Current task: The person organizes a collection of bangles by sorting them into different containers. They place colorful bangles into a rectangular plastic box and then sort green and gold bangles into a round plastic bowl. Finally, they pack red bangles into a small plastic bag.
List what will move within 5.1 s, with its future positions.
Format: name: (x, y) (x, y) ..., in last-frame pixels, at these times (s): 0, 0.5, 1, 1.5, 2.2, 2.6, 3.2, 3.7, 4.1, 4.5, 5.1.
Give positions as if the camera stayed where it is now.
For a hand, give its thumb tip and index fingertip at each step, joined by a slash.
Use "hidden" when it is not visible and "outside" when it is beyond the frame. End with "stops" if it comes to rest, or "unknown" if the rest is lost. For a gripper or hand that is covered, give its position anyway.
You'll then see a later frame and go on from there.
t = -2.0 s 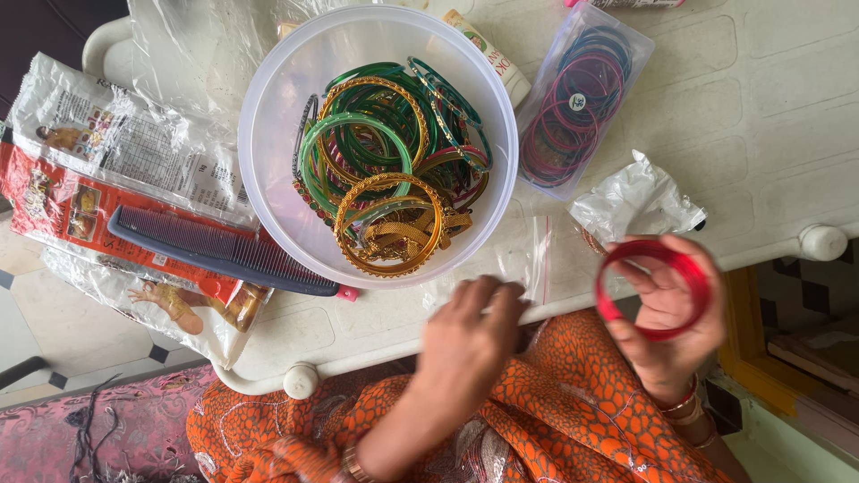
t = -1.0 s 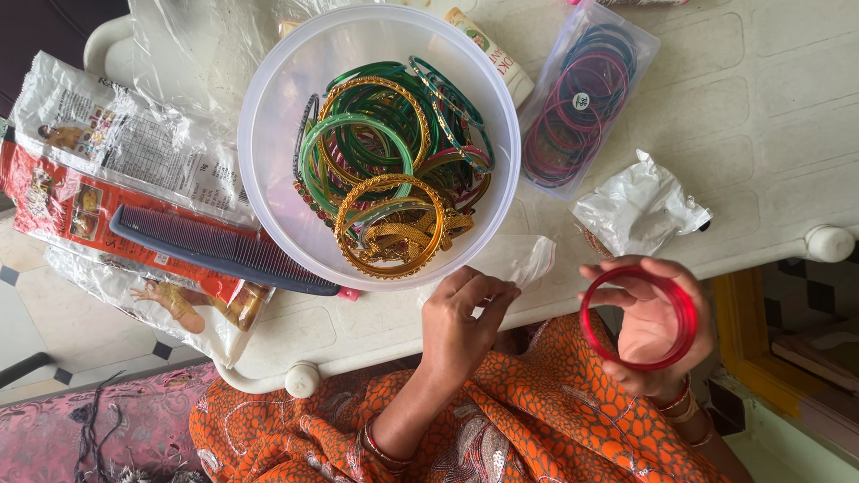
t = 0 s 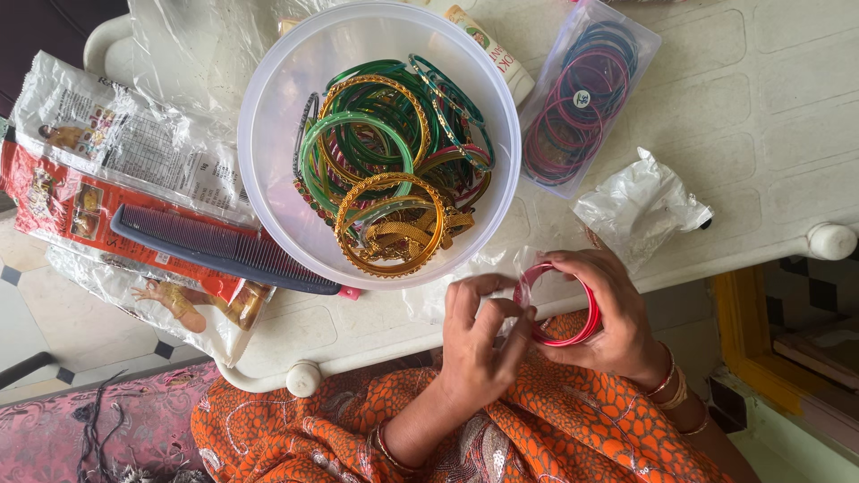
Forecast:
stack of red bangles: (557, 305) (548, 335) (555, 323) (549, 327) (541, 324) (527, 336) (517, 333) (519, 342) (515, 335) stops
small clear zip bag: (481, 275) (479, 285) (482, 280) (484, 290) (486, 281) (474, 279) (478, 276) (484, 279) (491, 278) (499, 271) (493, 276)
left hand: (525, 316)/(517, 307) (532, 317)/(518, 271) (518, 311)/(512, 283) (533, 325)/(531, 308) (578, 393)/(511, 283) (569, 386)/(519, 278) (549, 381)/(508, 271) (550, 387)/(501, 283) (547, 373)/(493, 272) (542, 372)/(499, 283) (547, 368)/(503, 287)
right hand: (535, 337)/(562, 260) (526, 354)/(550, 306) (522, 350)/(556, 288) (525, 347)/(557, 292) (520, 345)/(543, 285) (527, 341)/(531, 298) (527, 392)/(568, 286) (531, 325)/(542, 301) (540, 335)/(540, 325) (543, 349)/(540, 330) (550, 323)/(550, 309)

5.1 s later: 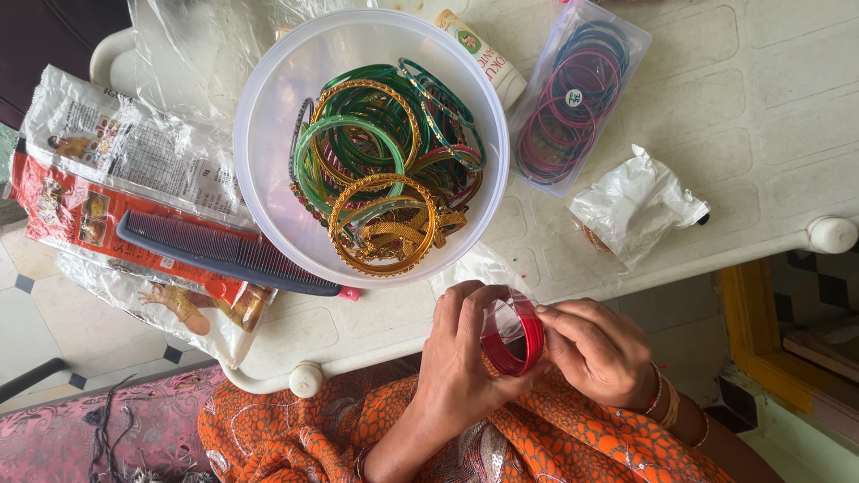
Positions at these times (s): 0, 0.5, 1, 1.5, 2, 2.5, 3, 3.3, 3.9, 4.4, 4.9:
stack of red bangles: (511, 334) (510, 332) (509, 286) (534, 257) (508, 296) (517, 312) (518, 322) (506, 332) (525, 325) hidden hidden
small clear zip bag: (490, 275) (498, 272) (507, 294) (543, 284) (520, 309) (527, 286) (522, 292) (506, 313) (523, 319) stops
left hand: (545, 365)/(499, 286) (538, 356)/(502, 288) (508, 339)/(496, 283) (512, 346)/(508, 334) (490, 333)/(489, 320) (501, 311)/(492, 282) (493, 305)/(495, 299) (496, 311)/(494, 298) (519, 325)/(516, 316) (521, 331)/(521, 320) (520, 331)/(521, 322)
right hand: (548, 321)/(548, 307) (551, 326)/(549, 316) (541, 339)/(542, 332) (602, 322)/(608, 309) (537, 323)/(548, 256) (546, 303)/(540, 271) (547, 293)/(538, 279) (529, 317)/(526, 307) (549, 317)/(546, 304) (546, 321)/(544, 311) (543, 323)/(541, 314)

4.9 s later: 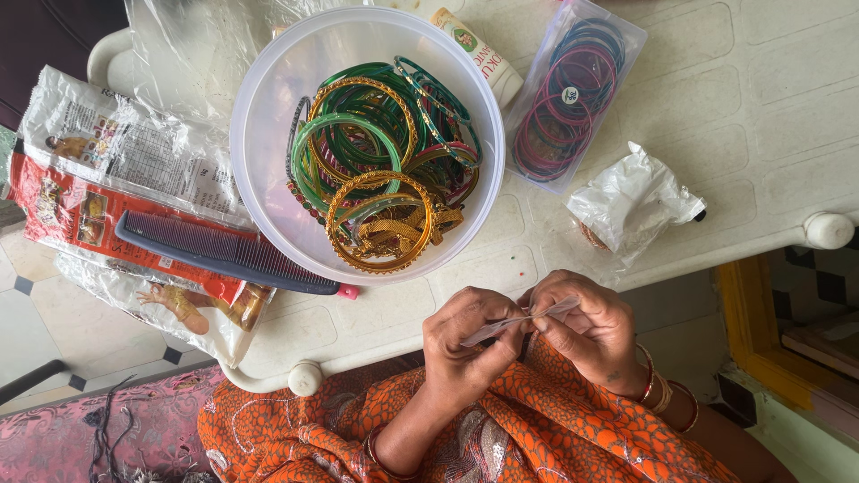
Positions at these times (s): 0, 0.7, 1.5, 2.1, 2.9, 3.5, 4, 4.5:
left hand: (517, 327)/(518, 319) (522, 325)/(518, 316) (497, 318)/(490, 310) (507, 321)/(497, 310) (509, 327)/(506, 312) (494, 317)/(486, 310) (493, 315)/(484, 303) (507, 327)/(499, 317)
right hand: (540, 320)/(538, 310) (554, 308)/(550, 298) (558, 303)/(556, 292) (549, 308)/(545, 296) (534, 323)/(534, 313) (537, 313)/(538, 304) (549, 308)/(546, 296) (546, 313)/(548, 300)

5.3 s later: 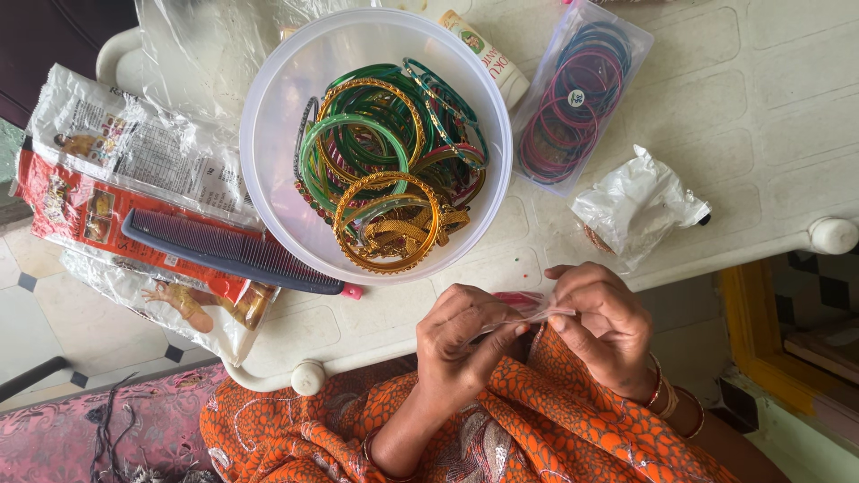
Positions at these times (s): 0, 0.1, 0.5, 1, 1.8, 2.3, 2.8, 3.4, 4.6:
stack of red bangles: (518, 303) (515, 300) (511, 294) (515, 255) (510, 276) (513, 273) (521, 274) (528, 300) (357, 130)
small clear zip bag: (522, 311) (519, 310) (518, 301) (523, 273) (513, 297) (515, 277) (521, 275) (532, 300) (364, 131)
left hand: (521, 326)/(515, 314) (518, 325)/(510, 314) (491, 317)/(481, 312) (500, 341)/(506, 320) (517, 371)/(515, 318) (492, 297)/(490, 290) (526, 295)/(487, 239) (522, 316)/(510, 287) (410, 185)/(338, 81)
right hand: (553, 317)/(556, 310) (559, 315)/(560, 307) (579, 298)/(589, 302) (599, 304)/(597, 297) (564, 309)/(559, 303) (559, 261)/(562, 256) (552, 258)/(560, 248) (535, 304)/(540, 270) (563, 353)/(534, 270)

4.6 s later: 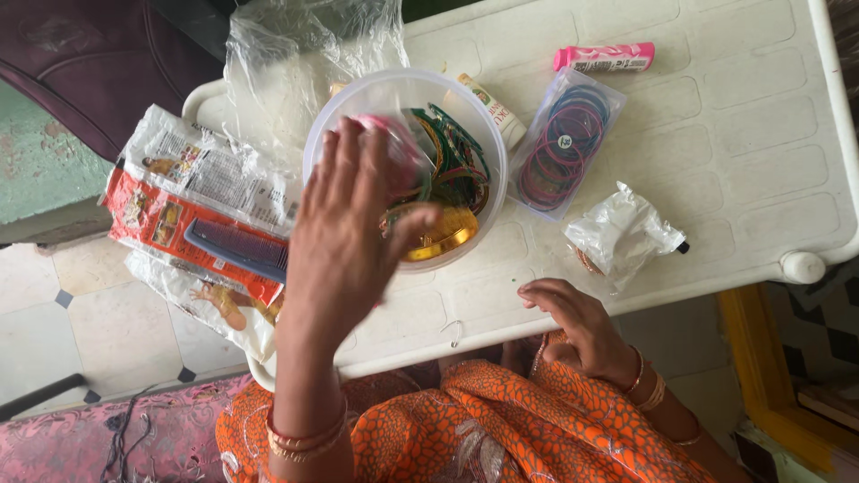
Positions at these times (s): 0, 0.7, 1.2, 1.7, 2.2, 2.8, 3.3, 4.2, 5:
white and clear plastic packet: (623, 236) (623, 236) (618, 241) (592, 299) (571, 303) (585, 324) (550, 313) (489, 388) (507, 417)
set of gold stone-studded bangles: (588, 259) (591, 262) (593, 264) (567, 293) (547, 305) (558, 326) (581, 312) (552, 290) (534, 300)
left hand: (422, 198)/(375, 122) (452, 222)/(399, 149) (541, 313)/(548, 284) (525, 296)/(508, 256) (507, 297)/(518, 292) (513, 302)/(533, 294) (486, 282)/(503, 284) (500, 305)/(514, 322) (526, 339)/(534, 324)
right hand: (549, 361)/(525, 291) (580, 267)/(614, 218) (591, 291)/(629, 237) (627, 296)/(622, 276) (603, 310)/(614, 295) (569, 332)/(576, 289) (608, 337)/(604, 311) (577, 319)/(577, 264) (551, 349)/(562, 315)

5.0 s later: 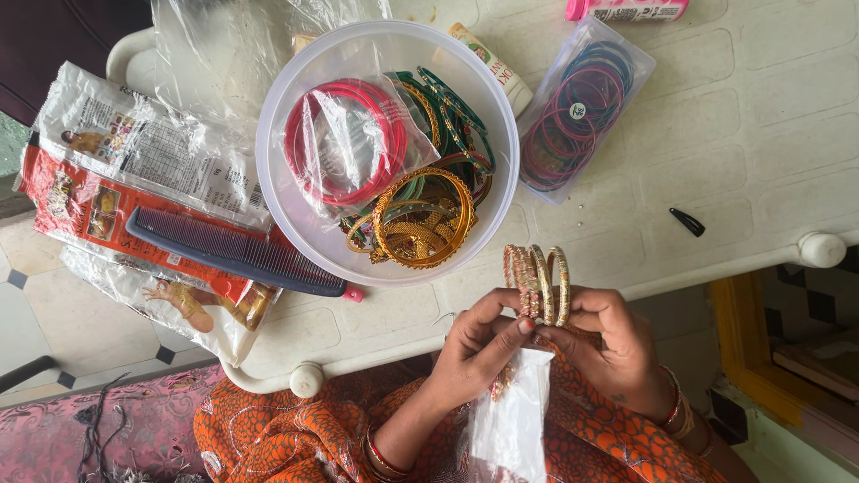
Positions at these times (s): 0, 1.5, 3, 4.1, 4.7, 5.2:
white and clear plastic packet: (507, 416) (497, 418) (481, 429) stops
set of gold stone-studded bangles: (537, 286) (528, 297) (537, 304) (536, 306) (533, 306) (528, 306)
left hand: (527, 328)/(536, 311) (531, 332)/(545, 329) (529, 348)/(525, 369) (530, 355)/(521, 370) (528, 348)/(532, 360) (526, 350)/(538, 349)
right hand: (553, 336)/(566, 300) (547, 348)/(564, 241) (532, 354)/(539, 274) (525, 356)/(538, 279) (527, 352)/(543, 272) (535, 354)/(536, 274)

